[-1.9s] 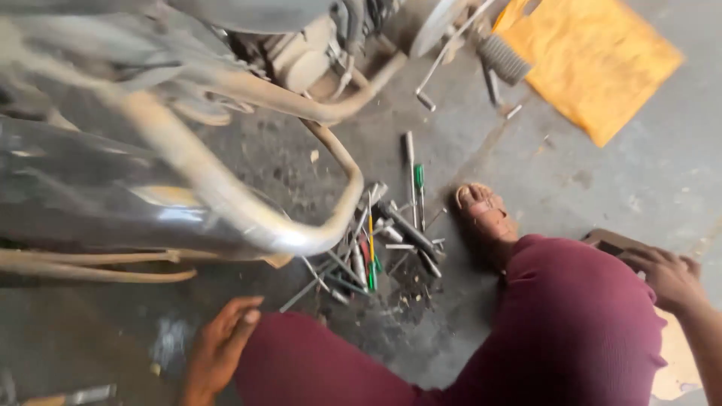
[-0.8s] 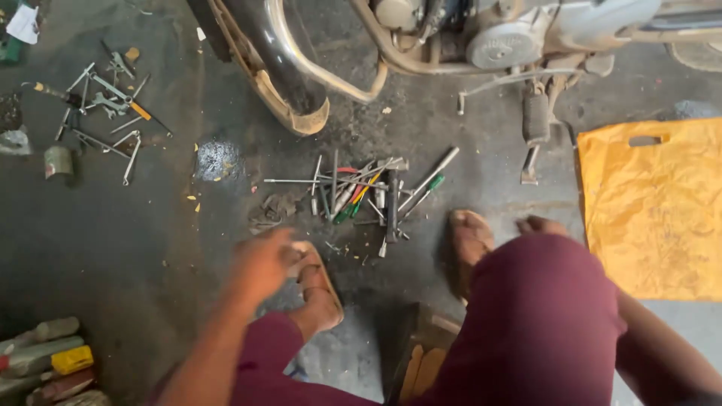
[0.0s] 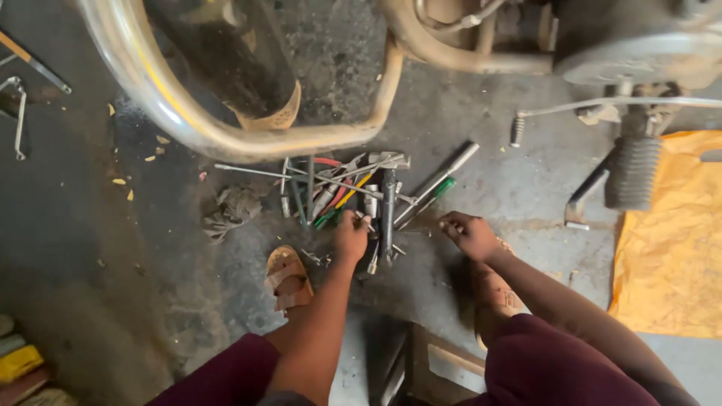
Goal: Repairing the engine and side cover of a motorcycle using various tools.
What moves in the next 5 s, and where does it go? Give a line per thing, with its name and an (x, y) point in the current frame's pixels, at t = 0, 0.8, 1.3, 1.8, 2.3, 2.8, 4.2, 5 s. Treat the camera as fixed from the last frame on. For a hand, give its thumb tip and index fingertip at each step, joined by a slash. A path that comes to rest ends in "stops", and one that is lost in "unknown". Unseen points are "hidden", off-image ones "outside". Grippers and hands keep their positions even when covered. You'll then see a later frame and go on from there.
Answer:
dark-handled T socket wrench: (276, 174) (276, 174) (276, 174) (276, 174) (276, 174) (276, 174) outside outside
silver T socket wrench: (433, 185) (407, 201) stops
yellow screwdriver with green handle: (347, 197) (347, 197) (347, 197) (315, 207) (321, 207) (327, 221) stops
thin steel T wrench: (344, 176) (344, 176) (299, 166) (280, 155) (281, 134) stops
red-handled pliers: (341, 175) (341, 175) (293, 156) (298, 160) (312, 165) stops
left hand: (366, 217)/(356, 218) (318, 189)/(309, 171) (314, 177)/(311, 165) (318, 178)/(319, 168) (326, 212)/(324, 187) (250, 181)/(238, 171) (693, 143)/(705, 124) (525, 124)/(509, 119)
right hand: (442, 227)/(439, 221) (504, 233)/(498, 231) (509, 239)/(507, 232) (507, 237)/(504, 233) (502, 238)/(499, 235) (505, 234)/(502, 231) (683, 159)/(689, 144) (691, 103)/outside

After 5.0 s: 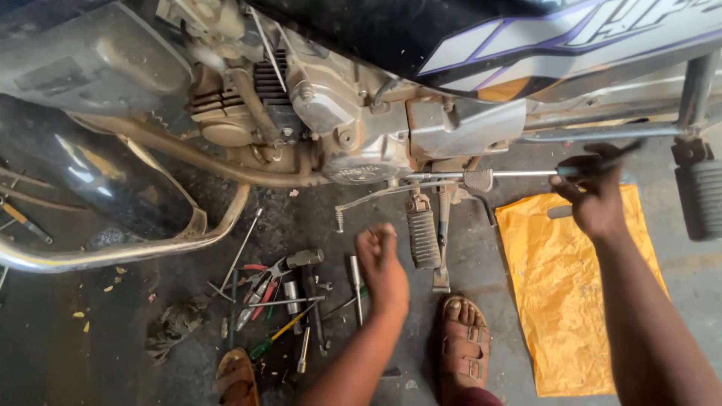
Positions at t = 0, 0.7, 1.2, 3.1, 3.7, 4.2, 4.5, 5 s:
dark-handled T socket wrench: (525, 174) (503, 169) (506, 174) hidden (506, 160) (514, 155) stops
small steel spanner: (324, 285) (324, 285) (324, 285) (333, 262) hidden hidden hidden hidden
left hand: (396, 232)/(391, 227) (365, 196)/(379, 181) (367, 195)/(376, 178) (348, 265)/(342, 261) (395, 184)/(397, 176) (400, 180)/(403, 171) (403, 183)/(410, 179) (401, 180)/(405, 171)
right hand: (556, 183)/(588, 155) (625, 174)/(600, 180) (621, 180)/(604, 183) unknown

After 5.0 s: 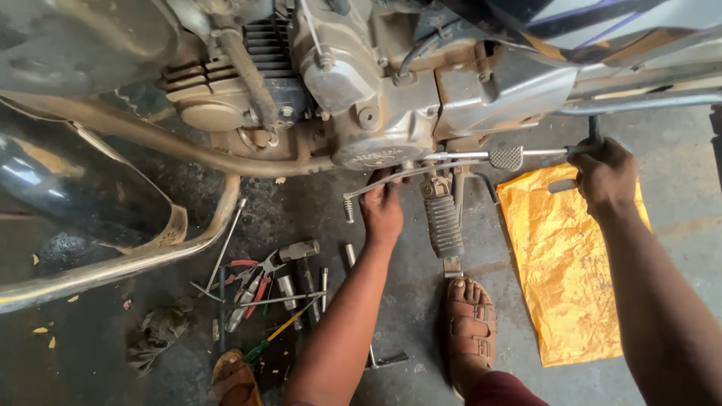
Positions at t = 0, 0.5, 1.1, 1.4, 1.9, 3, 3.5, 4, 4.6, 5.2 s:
dark-handled T socket wrench: (536, 152) (528, 154) (516, 156) (520, 162) (526, 159) (532, 171) (531, 165) (525, 169) stops
small steel spanner: hidden (404, 207) (396, 196) (397, 196) (394, 192) (397, 193) (392, 197) (390, 198) (389, 203) (390, 210)
left hand: (396, 175)/(400, 164) (400, 186)/(403, 175) (390, 185)/(393, 173) (392, 184)/(396, 169) (390, 179)/(394, 169) (391, 182)/(394, 173) (387, 181)/(392, 178) (387, 183)/(391, 176) (387, 186)/(391, 180) (389, 194)/(393, 187)
right hand: (572, 156)/(575, 154) (568, 156)/(573, 154) (571, 134)/(559, 154) (581, 148)/(576, 162) (589, 144)/(579, 159) (664, 181)/(634, 175) (605, 164)/(617, 155) (631, 173)/(606, 138) (635, 197)/(644, 173) (607, 165)/(600, 164)

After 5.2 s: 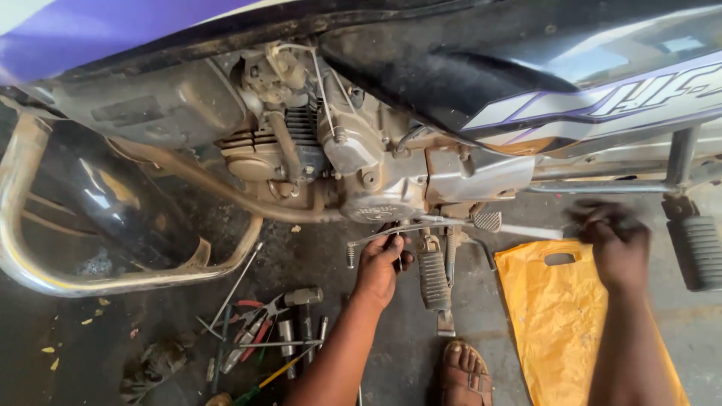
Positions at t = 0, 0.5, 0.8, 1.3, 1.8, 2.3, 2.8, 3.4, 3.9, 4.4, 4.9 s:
dark-handled T socket wrench: (521, 230) (514, 236) (515, 240) (519, 244) (519, 245) (530, 225) (502, 243) (519, 226) (513, 234) (507, 243) (514, 235)
left hand: (401, 241)/(404, 235) (398, 240)/(403, 233) (400, 240)/(405, 232) (400, 240)/(401, 228) (402, 232)/(398, 216) (405, 238)/(409, 231) (395, 236)/(394, 225) (391, 233)/(391, 222) stops
right hand: (595, 227)/(589, 226) (599, 255)/(593, 242) (602, 237)/(589, 248) (639, 254)/(613, 250) (623, 239)/(602, 242) (589, 224)/(595, 214) (608, 256)/(598, 241) (628, 258)/(637, 234) (565, 225)/(564, 218) (592, 256)/(587, 244) (602, 254)/(629, 238)

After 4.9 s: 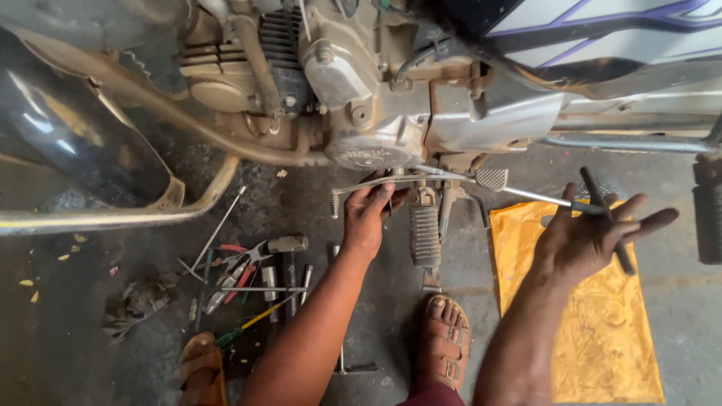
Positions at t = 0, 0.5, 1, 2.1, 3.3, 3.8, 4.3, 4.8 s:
dark-handled T socket wrench: (528, 195) (527, 192) (527, 197) (531, 190) (534, 170) (527, 195) (520, 193) (508, 196)
right hand: (630, 223)/(667, 208) (608, 208)/(615, 184) (592, 215)/(588, 208) (591, 202)/(589, 192) (613, 183)/(626, 180) (624, 244)/(640, 231) (614, 243)/(624, 232) (610, 213)/(614, 208)

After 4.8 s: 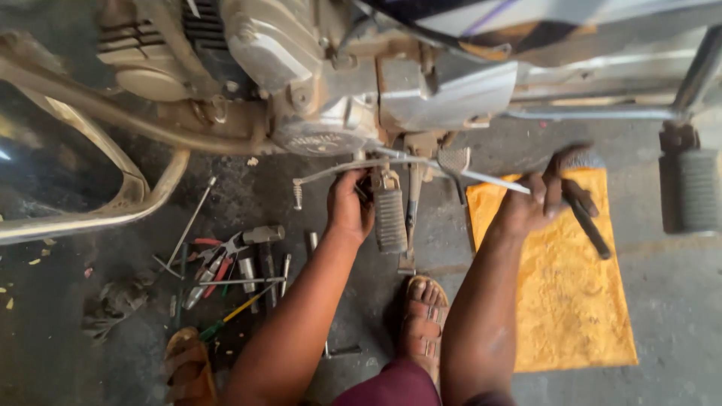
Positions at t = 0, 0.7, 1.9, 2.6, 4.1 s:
left hand: (359, 167)/(369, 163) (376, 167)/(372, 158) stops
right hand: (590, 193)/(593, 187) (610, 200)/(634, 179) (575, 193)/(577, 164) (611, 182)/(588, 169) (575, 160)/(567, 154)

